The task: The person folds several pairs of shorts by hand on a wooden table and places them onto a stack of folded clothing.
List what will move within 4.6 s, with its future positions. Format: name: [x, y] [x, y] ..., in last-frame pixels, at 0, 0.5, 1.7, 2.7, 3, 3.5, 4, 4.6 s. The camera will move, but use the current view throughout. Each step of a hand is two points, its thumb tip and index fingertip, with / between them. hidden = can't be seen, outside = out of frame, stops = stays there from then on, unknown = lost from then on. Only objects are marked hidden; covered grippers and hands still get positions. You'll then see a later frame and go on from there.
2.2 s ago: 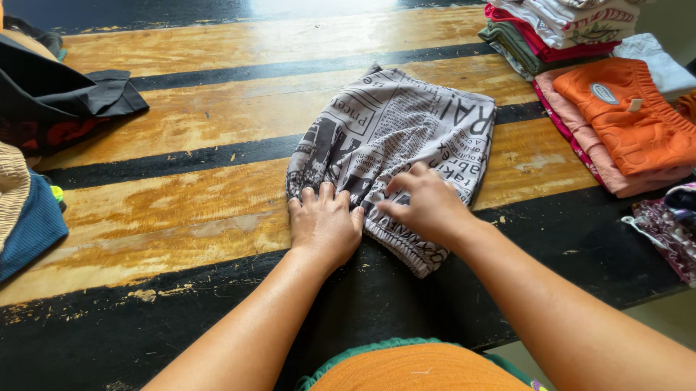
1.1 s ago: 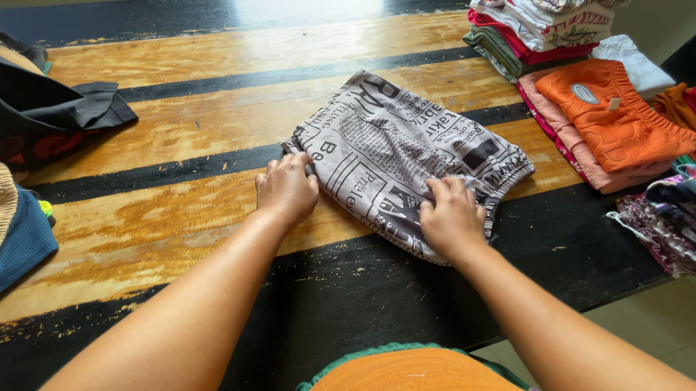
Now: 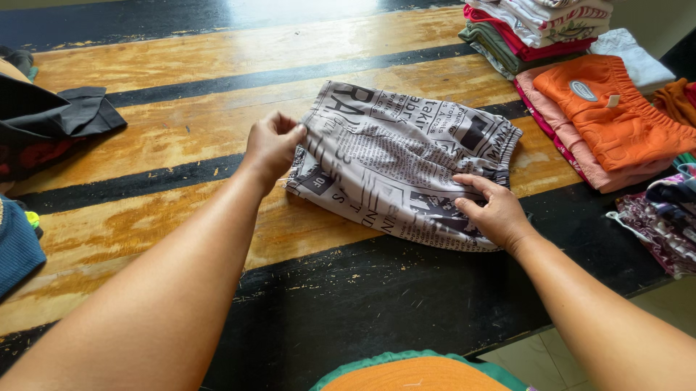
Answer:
newspaper-print shorts: [402, 161] [401, 164] [400, 169] [355, 172] [356, 164] [357, 162] [356, 169] [362, 169]
left hand: [306, 125]/[305, 129] [311, 167]/[304, 174] [378, 222]/[342, 187] [360, 274]/[356, 250] [349, 255]/[348, 233] [306, 249]/[333, 227] [300, 257]/[303, 241] [309, 262]/[303, 244]
right hand: [456, 204]/[454, 180] [456, 206]/[452, 183] [412, 209]/[416, 191] [389, 269]/[382, 247] [376, 257]/[375, 229] [391, 251]/[394, 238] [418, 255]/[411, 237] [444, 242]/[439, 230]

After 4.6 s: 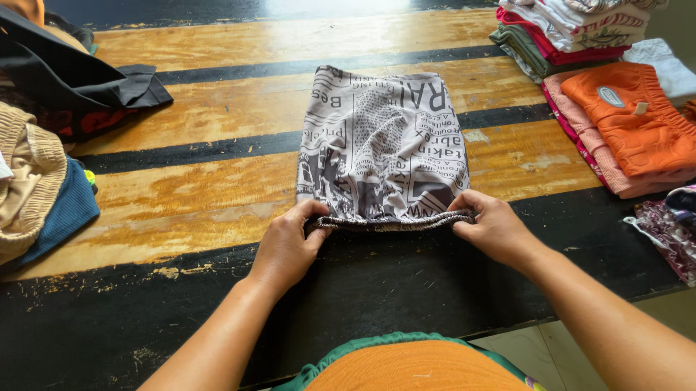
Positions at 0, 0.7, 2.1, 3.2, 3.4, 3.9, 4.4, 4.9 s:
newspaper-print shorts: [383, 150] [390, 173] [377, 183] [363, 183] [359, 185] [346, 188] [366, 187] [479, 168]
left hand: [328, 233]/[323, 216] [319, 169]/[317, 165] [305, 121]/[293, 122] [270, 193]/[265, 196] [265, 191]/[268, 199] [308, 190]/[311, 192] [314, 171]/[331, 166] [405, 124]/[421, 114]
right hand: [458, 226]/[454, 214] [502, 187]/[493, 179] [440, 132]/[448, 122] [462, 201]/[456, 205] [452, 200]/[446, 204] [421, 192]/[410, 200] [431, 188]/[414, 184] [554, 187]/[534, 161]

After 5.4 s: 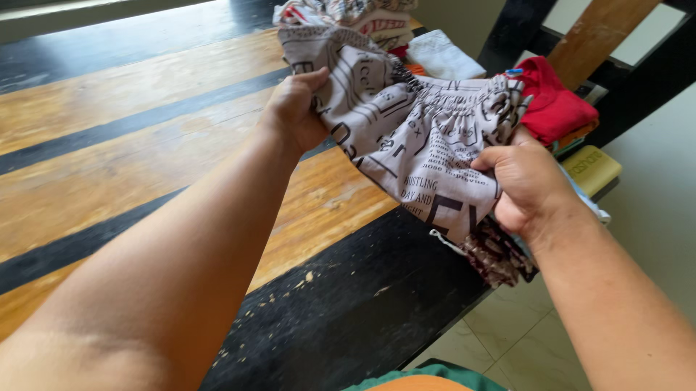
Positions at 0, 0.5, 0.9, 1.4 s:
newspaper-print shorts: [405, 130] [427, 117] [417, 109] [420, 100]
left hand: [324, 66]/[341, 66] [372, 89]/[373, 91] [360, 88]/[358, 91] [424, 120]/[410, 89]
right hand: [471, 161]/[466, 122] [473, 137]/[468, 120] [460, 128]/[472, 111] [423, 127]/[467, 105]

